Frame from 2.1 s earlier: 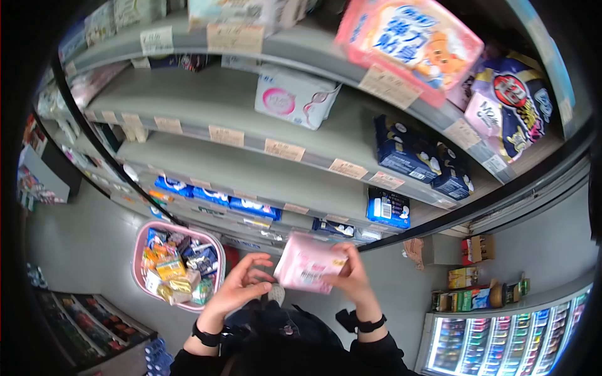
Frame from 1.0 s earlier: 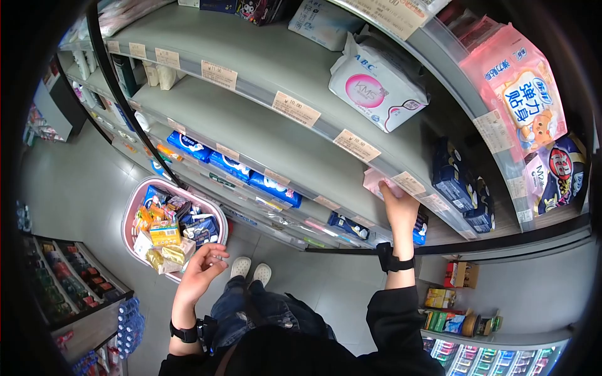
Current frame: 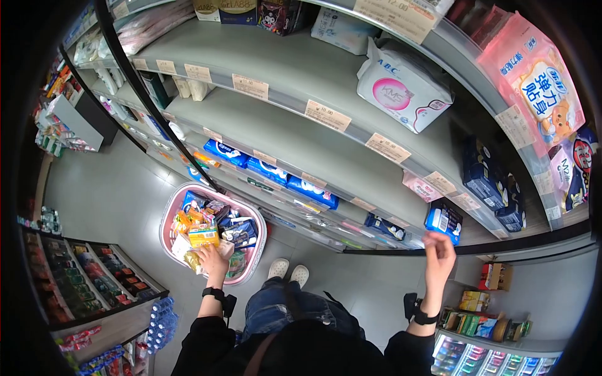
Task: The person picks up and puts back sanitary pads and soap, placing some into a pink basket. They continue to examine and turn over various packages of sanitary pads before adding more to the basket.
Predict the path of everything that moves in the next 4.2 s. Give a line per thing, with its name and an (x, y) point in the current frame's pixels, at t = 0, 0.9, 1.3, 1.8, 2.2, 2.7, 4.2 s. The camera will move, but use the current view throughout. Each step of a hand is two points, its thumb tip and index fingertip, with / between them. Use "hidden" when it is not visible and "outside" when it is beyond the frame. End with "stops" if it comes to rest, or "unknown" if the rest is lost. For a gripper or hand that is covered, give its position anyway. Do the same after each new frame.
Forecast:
gold and white sanitary pad pack: (219, 250) (323, 277) (330, 293) (321, 304) (276, 318) (166, 327) (120, 236)
left hand: (224, 260)/(210, 243) (301, 294)/(302, 265) (309, 271)/(311, 277) (307, 295)/(304, 288) (270, 308)/(261, 297) (160, 320)/(157, 313) (80, 224)/(82, 220)
right hand: (427, 241)/(430, 236) (346, 277)/(348, 246) (348, 286)/(335, 278) (341, 292)/(326, 286) (288, 317)/(282, 294) (175, 333)/(175, 312) (128, 246)/(137, 234)

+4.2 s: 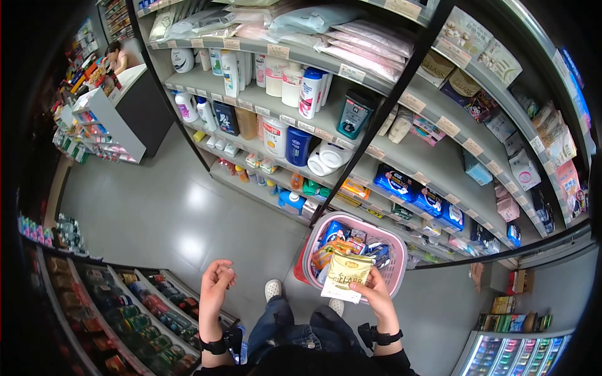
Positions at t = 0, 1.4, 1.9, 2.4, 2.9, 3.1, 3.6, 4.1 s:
gold and white sanitary pad pack: (346, 276) (441, 100) (429, 70) (428, 73) (423, 57) stops
left hand: (232, 271)/(233, 264) (252, 160)/(259, 160) (227, 160)/(233, 159) (235, 155)/(240, 156) (237, 155)/(241, 154) (237, 153)/(242, 153) (244, 158)/(249, 157) (238, 160)/(243, 159)
right hand: (352, 285)/(358, 270) (455, 126)/(457, 125) (445, 84)/(453, 85) (441, 85)/(458, 82) (443, 125)/(445, 126) (369, 217)/(375, 218) (325, 254)/(342, 239) (323, 255)/(341, 240)

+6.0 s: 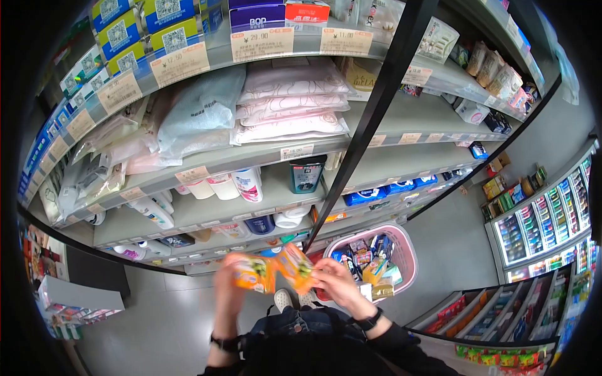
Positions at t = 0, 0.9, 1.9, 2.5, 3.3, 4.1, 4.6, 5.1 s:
orange soap bar pack: (252, 273) (253, 279) (229, 323) (241, 315) (187, 316) (256, 265) (316, 238) (313, 236)
orange soap bar pack: (295, 267) (289, 256) (283, 271) (284, 274) (224, 297) (308, 249) (340, 235) (330, 236)
left hand: (237, 268)/(243, 256) (246, 271)/(255, 268) (222, 321)/(227, 315) (238, 319)/(239, 315) (182, 312)/(185, 304) (245, 270)/(240, 257) (299, 253)/(291, 245) (303, 248)/(305, 232)
right hand: (315, 273)/(315, 267) (316, 268)/(315, 264) (285, 280)/(289, 271) (280, 275)/(283, 273) (246, 296)/(228, 293) (298, 272)/(299, 244) (328, 263)/(327, 231) (319, 252)/(318, 230)

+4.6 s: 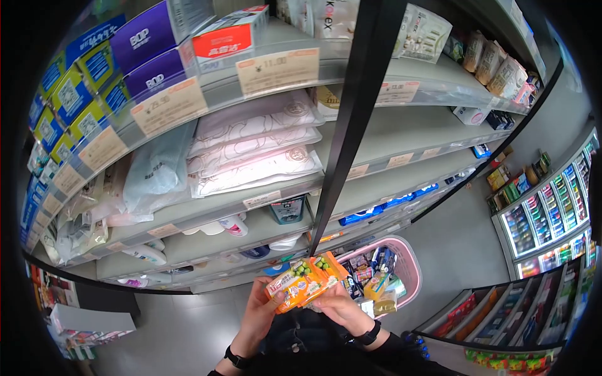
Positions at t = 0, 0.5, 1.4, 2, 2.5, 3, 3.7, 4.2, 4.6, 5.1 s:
orange soap bar pack: (295, 285) (294, 281) (294, 295) (312, 294) (347, 247) (339, 236) (338, 236) (336, 234) hidden hidden
orange soap bar pack: (325, 273) (316, 274) (308, 293) (319, 298) (350, 251) (342, 239) (340, 237) (338, 236) hidden hidden
left hand: (284, 294)/(275, 284) (287, 288)/(290, 269) (285, 300)/(293, 289) (298, 303)/(300, 286) (261, 297)/(265, 284) (259, 304)/(262, 291) (257, 307)/(260, 296) (257, 309)/(259, 296) (252, 309)/(254, 296) (242, 311)/(244, 299)
right hand: (314, 303)/(313, 266) (304, 291)/(304, 266) (307, 296)/(300, 292) (325, 292)/(316, 291) (353, 248)/(361, 240) (345, 234)/(343, 232) (336, 236)/(344, 230) (333, 236)/(336, 230) stops

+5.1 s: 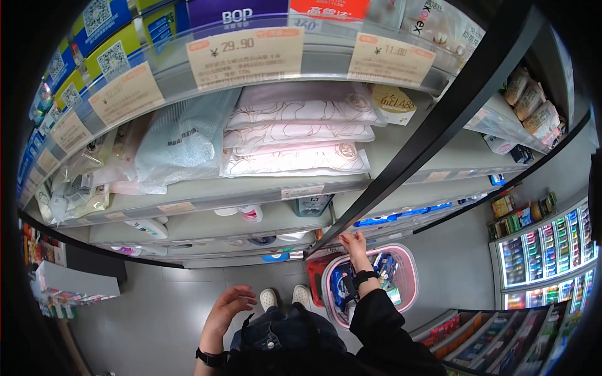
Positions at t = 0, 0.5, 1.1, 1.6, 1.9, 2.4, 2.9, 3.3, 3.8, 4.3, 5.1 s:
white ABC sanitary pad pack with pink circle: (356, 314) (356, 314) (354, 308) (356, 311) (386, 318) (380, 329) (354, 319) (373, 320) (444, 317) (449, 314) (452, 287)
left hand: (244, 301)/(248, 289) (206, 291)/(202, 289) (227, 301)/(223, 298) (277, 316)/(274, 315) (353, 335)/(353, 324) (383, 357)/(380, 319) (345, 333)/(344, 311) (360, 323)/(372, 313) (435, 312)/(432, 309) (445, 312)/(442, 309) (455, 300)/(449, 286)
right hand: (345, 232)/(349, 230) (353, 295)/(357, 291) (346, 315)/(360, 303) (360, 315)/(372, 306) (409, 329)/(408, 314) (401, 367)/(416, 355) (377, 370)/(393, 337) (397, 360)/(403, 339) (474, 339)/(485, 314) (479, 338)/(485, 315) (481, 302)/(475, 281)

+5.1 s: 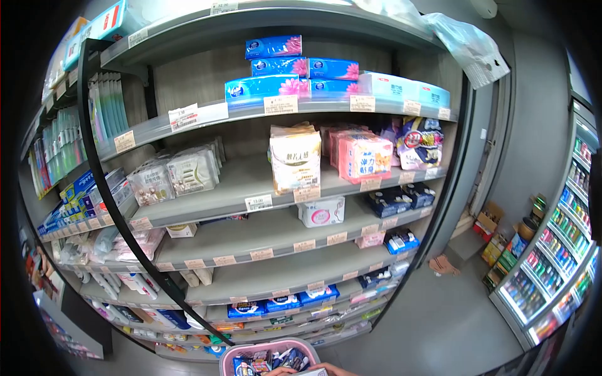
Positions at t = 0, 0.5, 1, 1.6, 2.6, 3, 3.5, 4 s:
white ABC sanitary pad pack with pink circle: (310, 373) (338, 229) (329, 220) (319, 220) (321, 218) (325, 218) stops
left hand: outside/(289, 369) (307, 370)/(304, 360) (313, 373)/(307, 365) (317, 367)/(311, 360) outside outside outside outside
right hand: outside/(313, 366) (356, 248)/(364, 213) (352, 225)/(355, 201) (334, 226)/(332, 204) (316, 235)/(316, 210) (319, 243)/(319, 224) (353, 372)/(351, 367) outside

